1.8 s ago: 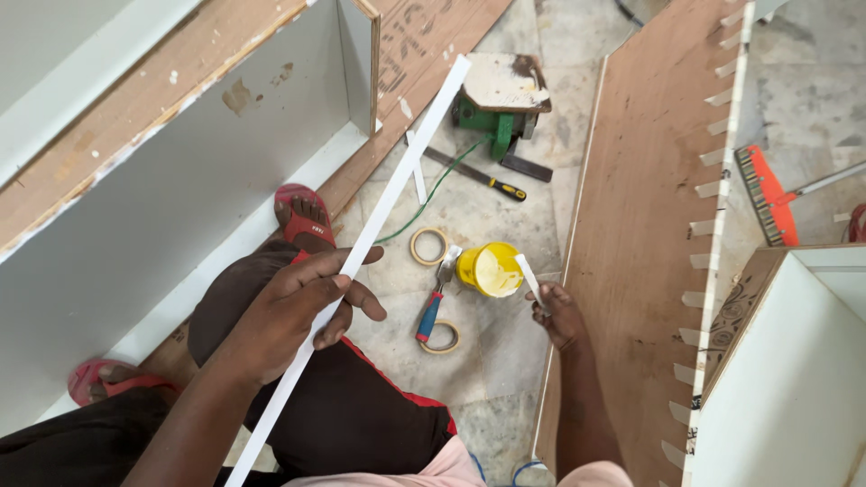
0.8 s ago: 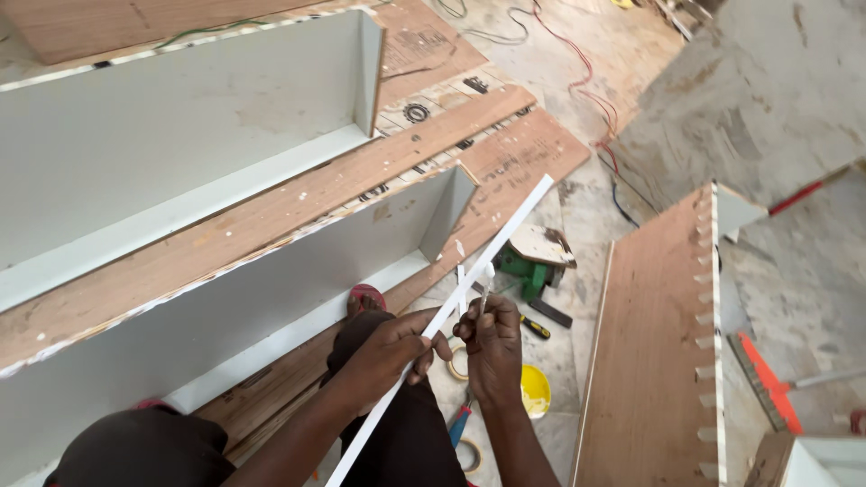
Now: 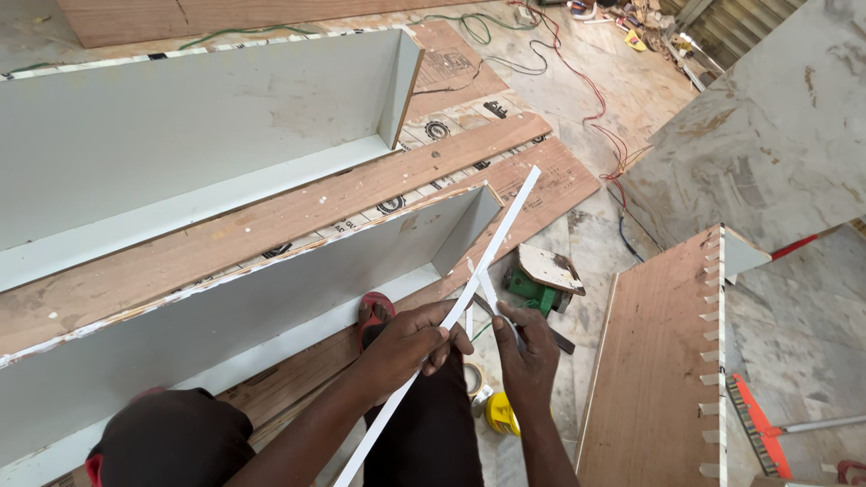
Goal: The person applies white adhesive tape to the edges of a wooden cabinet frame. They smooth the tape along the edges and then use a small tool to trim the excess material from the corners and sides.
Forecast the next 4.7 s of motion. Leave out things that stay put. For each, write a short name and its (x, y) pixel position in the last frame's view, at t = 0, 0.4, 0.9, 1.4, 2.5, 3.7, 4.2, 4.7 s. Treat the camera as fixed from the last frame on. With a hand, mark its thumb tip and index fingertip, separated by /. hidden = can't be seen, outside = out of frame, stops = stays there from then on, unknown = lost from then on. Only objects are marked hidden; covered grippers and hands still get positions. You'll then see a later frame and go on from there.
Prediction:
long white edge banding strip: (449, 321) (425, 294) (405, 282) (392, 286) (394, 279) (379, 266) stops
short white glue spreader strip: (491, 299) (478, 287) (452, 277) (455, 271) (453, 207) (431, 253) (427, 186) (415, 226)
left hand: (442, 332)/(469, 308) (419, 302)/(432, 289) (395, 299)/(411, 272) (384, 304)/(409, 266) (375, 309)/(404, 254) (371, 281)/(387, 269) (370, 274)/(388, 250) (374, 283)/(394, 269)
right hand: (496, 321)/(500, 308) (498, 310)/(497, 296) (475, 292)/(461, 292) (483, 286)/(475, 284) (468, 233)/(459, 220) (448, 278)/(445, 261) (450, 215)/(441, 192) (420, 254)/(420, 226)

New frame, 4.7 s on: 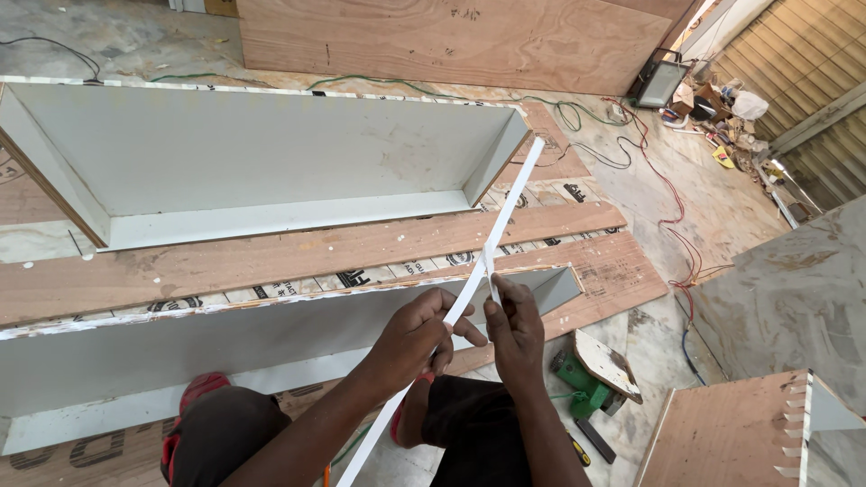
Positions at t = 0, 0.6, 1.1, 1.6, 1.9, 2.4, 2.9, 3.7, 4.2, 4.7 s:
long white edge banding strip: (456, 311) (451, 302) (455, 300) (449, 290) (454, 291) (454, 289) (454, 288) (451, 277) (456, 276) (456, 283)
short white glue spreader strip: (491, 277) (521, 245) (490, 268) (528, 235) (507, 241) (488, 273) (534, 219) (481, 275) (512, 228) (494, 251)
left hand: (446, 322)/(465, 313) (442, 312)/(461, 288) (442, 312)/(463, 295) (433, 309)/(460, 279) (442, 307)/(466, 273) (440, 305)/(466, 291) (443, 303)/(464, 285) (438, 297)/(452, 289) (441, 299)/(459, 280) (441, 299)/(467, 278)
right hand: (490, 305)/(495, 279) (534, 278)/(530, 254) (489, 297)/(494, 273) (537, 279)/(535, 254) (520, 270)/(515, 247) (489, 303)/(492, 280) (547, 255)/(544, 229) (486, 308)/(488, 282) (521, 259)/(518, 233) (493, 285)/(498, 259)

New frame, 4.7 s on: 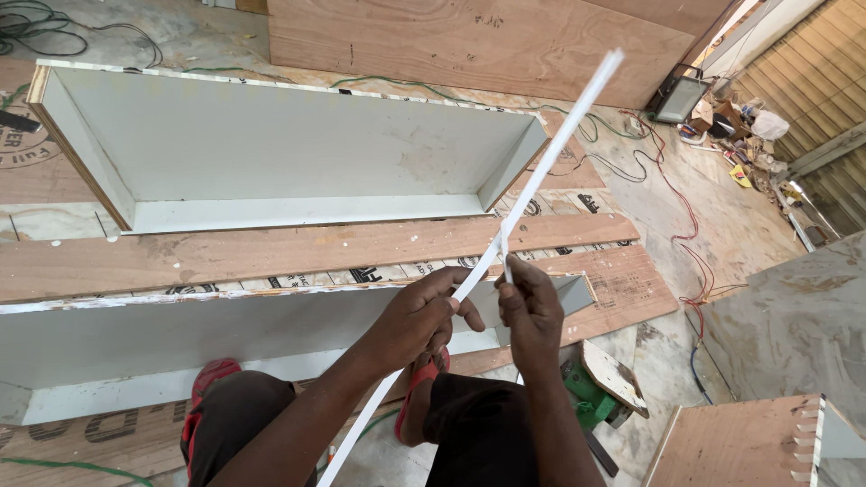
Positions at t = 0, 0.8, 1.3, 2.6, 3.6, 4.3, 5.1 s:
long white edge banding strip: (468, 284) (475, 277) (458, 290) (448, 285) (441, 274) (438, 235) (438, 235)
short white glue spreader strip: (506, 254) (516, 248) (492, 273) (481, 283) (469, 257) (488, 196) (505, 212)
left hand: (452, 300)/(479, 280) (452, 300)/(474, 274) (448, 304)/(476, 286) (438, 305)/(463, 285) (428, 291)/(446, 275) (421, 261)/(437, 235) (423, 265)/(441, 227)
right hand: (504, 288)/(510, 263) (528, 279)/(524, 253) (496, 303)/(499, 278) (491, 315)/(489, 290) (472, 288)/(474, 262) (506, 233)/(499, 209) (514, 247)/(509, 222)

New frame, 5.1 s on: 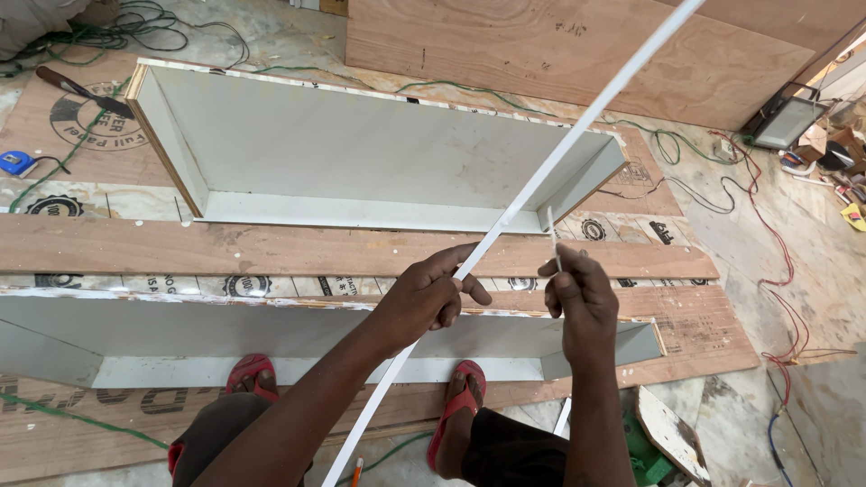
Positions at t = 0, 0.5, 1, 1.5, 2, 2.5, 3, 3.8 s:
short white glue spreader strip: (553, 237) (514, 234) (499, 252) (535, 216) (511, 242) (540, 214) (510, 231) (523, 216)
left hand: (458, 284)/(482, 245) (461, 287)/(483, 248) (451, 275)/(468, 258) (460, 288)/(485, 258) (458, 285)/(486, 252) (461, 274)/(478, 245) (461, 282)/(487, 251) (463, 276)/(475, 248)
right hand: (559, 275)/(557, 248) (530, 267)/(522, 241) (516, 285)/(511, 258) (549, 254)/(543, 228) (513, 272)/(514, 246) (550, 253)/(546, 225) (520, 265)/(516, 237) (538, 255)/(531, 229)

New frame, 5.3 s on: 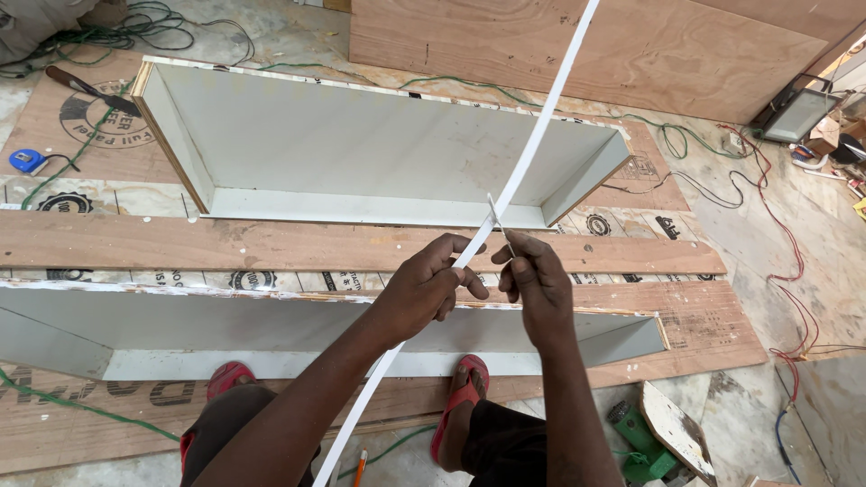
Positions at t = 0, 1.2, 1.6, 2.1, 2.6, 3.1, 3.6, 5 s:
long white edge banding strip: (474, 246) (385, 275) (388, 275) (379, 272) (377, 269) (385, 271) stops
short white glue spreader strip: (501, 226) (485, 213) (462, 189) (423, 198) (413, 204) (438, 200) (417, 212) (421, 223)
left hand: (457, 272)/(479, 252) (408, 237)/(411, 228) (397, 250)/(406, 238) (385, 247)/(395, 228) (386, 237)/(397, 230) (394, 255)/(401, 242) (393, 263)/(403, 233) (397, 253)/(408, 242)
right hand: (516, 259)/(508, 235) (498, 238)/(490, 220) (476, 212)/(467, 197) (443, 213)/(430, 203) (432, 227)/(422, 212) (461, 219)/(448, 207) (443, 229)/(430, 216) (438, 243)/(429, 226)

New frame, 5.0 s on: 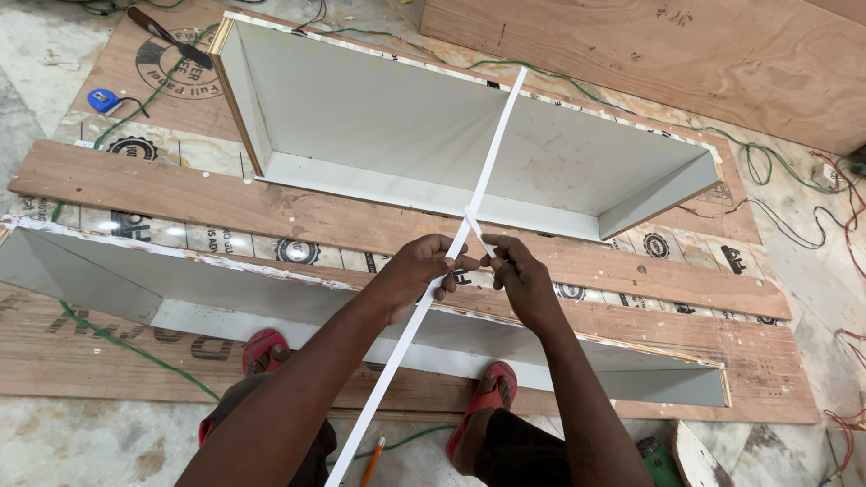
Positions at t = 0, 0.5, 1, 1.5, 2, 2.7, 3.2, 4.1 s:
short white glue spreader strip: (480, 235) (498, 209) (483, 225) (483, 252) (485, 213) (483, 213) (479, 230) (486, 226)
left hand: (452, 264)/(463, 253) (450, 272)/(461, 249) (454, 263)/(465, 251) (444, 265)/(459, 248) (448, 275)/(448, 261) (450, 265)/(460, 250) (453, 253)/(467, 245) (456, 279)/(469, 257)
right hand: (495, 259)/(488, 239) (520, 236)/(509, 217) (506, 249)/(492, 230) (510, 271)/(496, 252) (519, 238)/(504, 219) (503, 239)/(492, 221) (490, 254)/(484, 235) (510, 247)/(496, 228)

